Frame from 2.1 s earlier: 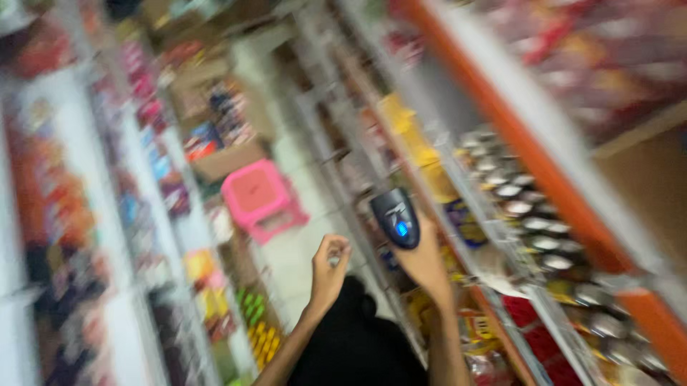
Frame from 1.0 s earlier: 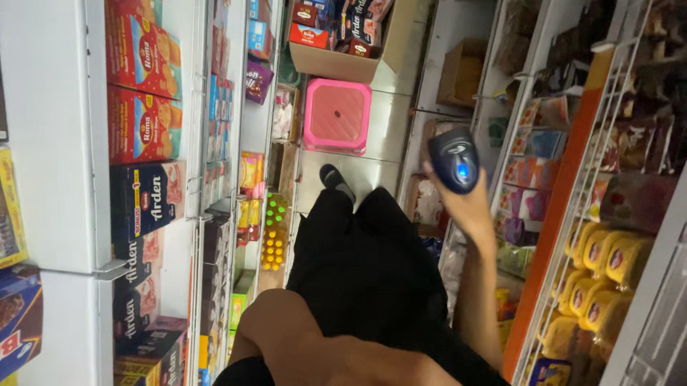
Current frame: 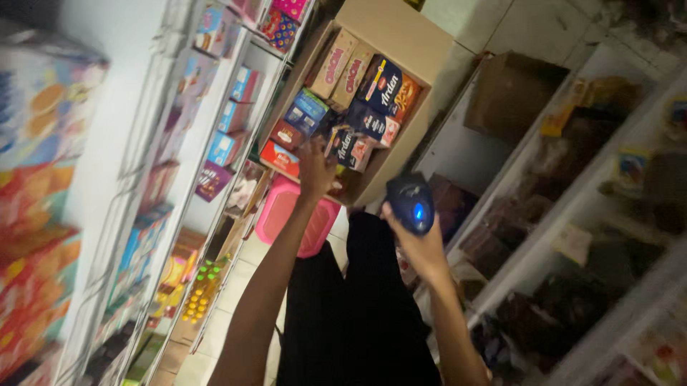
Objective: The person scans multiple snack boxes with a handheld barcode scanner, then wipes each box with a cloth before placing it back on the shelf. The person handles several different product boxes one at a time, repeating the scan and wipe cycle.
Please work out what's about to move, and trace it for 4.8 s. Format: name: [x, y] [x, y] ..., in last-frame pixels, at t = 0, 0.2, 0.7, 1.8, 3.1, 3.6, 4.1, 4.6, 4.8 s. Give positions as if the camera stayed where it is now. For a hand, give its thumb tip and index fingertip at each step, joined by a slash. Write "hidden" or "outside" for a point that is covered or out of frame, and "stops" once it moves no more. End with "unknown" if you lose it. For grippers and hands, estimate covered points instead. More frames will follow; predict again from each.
black handheld barcode scanner: [411, 204] [397, 204] [401, 218] outside outside outside outside outside outside
blue SariWangi tea box: [307, 112] [307, 112] [313, 119] outside outside outside outside outside outside
left hand: [335, 151]/[322, 130] [326, 113]/[297, 87] [325, 140]/[302, 99] outside outside outside outside outside outside
right hand: [387, 211]/[390, 210] [375, 208]/[378, 202] [380, 220]/[382, 218] outside outside outside outside outside outside

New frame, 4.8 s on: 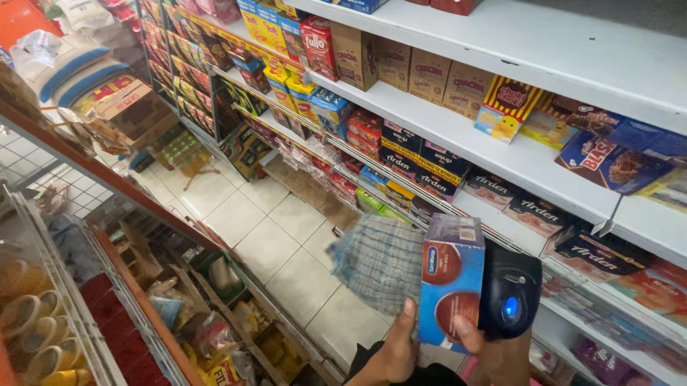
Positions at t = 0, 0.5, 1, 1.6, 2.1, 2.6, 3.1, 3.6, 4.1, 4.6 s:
black handheld barcode scanner: [509, 292] [535, 338] [492, 332] outside outside outside outside outside outside outside
grey-blue checked cloth: [376, 263] [412, 266] [415, 274] [446, 320] [436, 298] outside outside outside outside outside
blue SariWangi tea box: [452, 282] [472, 308] [447, 358] outside outside [563, 368] outside outside outside outside
left hand: [401, 298]/[441, 291] [419, 307]/[457, 315] [393, 314]/[403, 287] [411, 355]/[427, 327] [405, 329]/[434, 312] [510, 385]/[520, 381] outside outside outside outside
right hand: [456, 320]/[474, 280] [464, 349]/[478, 315] [468, 378]/[483, 325] outside outside/[536, 374] outside outside outside outside outside

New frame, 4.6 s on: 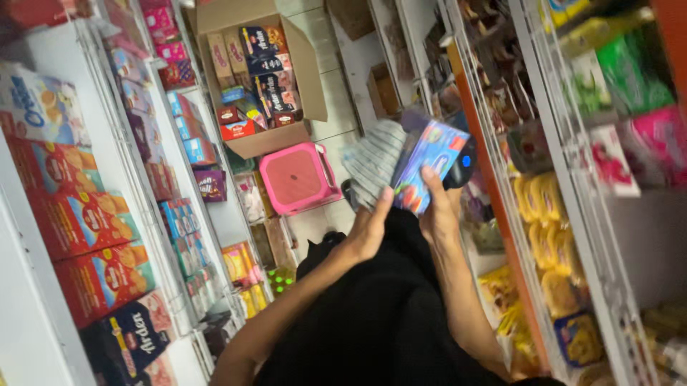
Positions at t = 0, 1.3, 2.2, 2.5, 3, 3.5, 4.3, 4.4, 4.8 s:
black handheld barcode scanner: [459, 159] outside outside outside outside outside outside outside outside
grey-blue checked cloth: [375, 161] [444, 337] outside outside outside outside outside outside outside
blue SariWangi tea box: [428, 164] outside outside outside outside outside outside outside outside
left hand: [379, 188]/[383, 174] [434, 357]/[456, 359] outside outside outside outside outside outside outside
right hand: [424, 173]/[436, 149] outside outside outside outside outside outside outside outside

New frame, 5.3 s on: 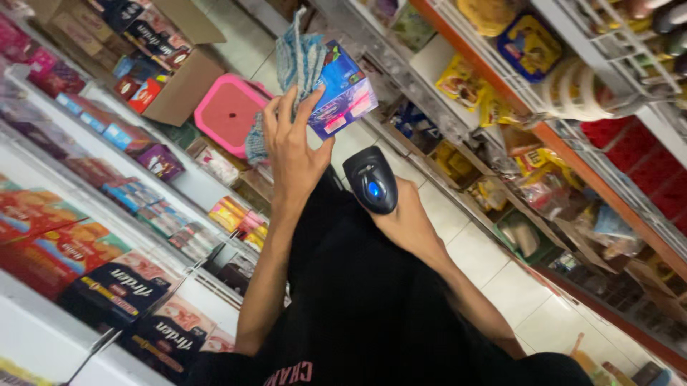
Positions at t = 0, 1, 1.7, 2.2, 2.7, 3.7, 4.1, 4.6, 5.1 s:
black handheld barcode scanner: [371, 180] [520, 161] outside outside outside [427, 127] [321, 117] [176, 186] [72, 192]
grey-blue checked cloth: [295, 70] [445, 88] outside outside outside [400, 164] [311, 175] [209, 261] [66, 308]
blue SariWangi tea box: [338, 91] [455, 148] outside outside hidden hidden hidden hidden hidden
left hand: [331, 141]/[318, 89] [387, 162]/[421, 153] outside unknown
right hand: [360, 194]/[368, 192] [461, 168]/[495, 147] outside outside outside [412, 169]/[420, 141] [315, 165]/[324, 145] [198, 214]/[178, 181] [100, 241]/[83, 225]

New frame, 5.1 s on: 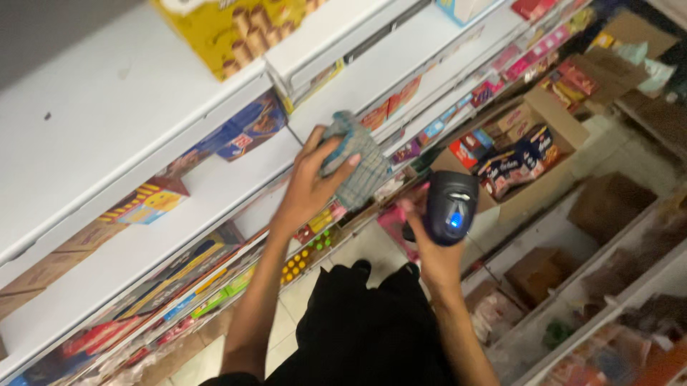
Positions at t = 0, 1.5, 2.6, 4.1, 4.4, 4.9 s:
black handheld barcode scanner: [450, 207] [574, 192] [572, 188] [536, 154] [550, 210] [541, 242]
grey-blue checked cloth: [356, 161] [376, 81] hidden [359, 84] [354, 103] [457, 225]
blue SariWangi tea box: [482, 140] [482, 140] [495, 146] [501, 156] [505, 215] [488, 254]
left hand: [354, 160]/[346, 141] [525, 164]/[533, 156] [507, 149]/[499, 122] [387, 91]/[365, 63] [400, 139]/[395, 130] [477, 237]/[467, 227]
right hand: [407, 208]/[421, 200] [543, 185]/[552, 186] [558, 185]/[557, 189] [546, 152]/[506, 140] [543, 218]/[525, 204] [518, 252]/[502, 244]

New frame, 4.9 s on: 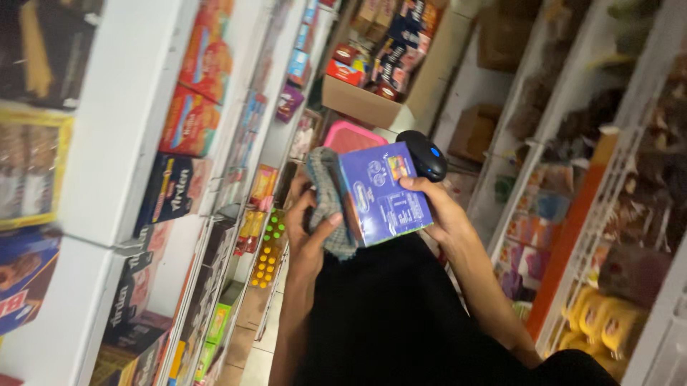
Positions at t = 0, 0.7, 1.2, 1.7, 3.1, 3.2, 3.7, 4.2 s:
black handheld barcode scanner: [423, 157] [556, 369] outside outside outside outside outside outside
grey-blue checked cloth: [327, 202] [444, 361] outside outside outside outside outside outside
blue SariWangi tea box: [384, 194] [505, 381] outside outside outside outside outside outside
left hand: [341, 218]/[330, 208] outside outside outside outside outside outside outside
right hand: [406, 183]/[393, 175] [522, 376]/[511, 345] outside outside outside outside outside outside

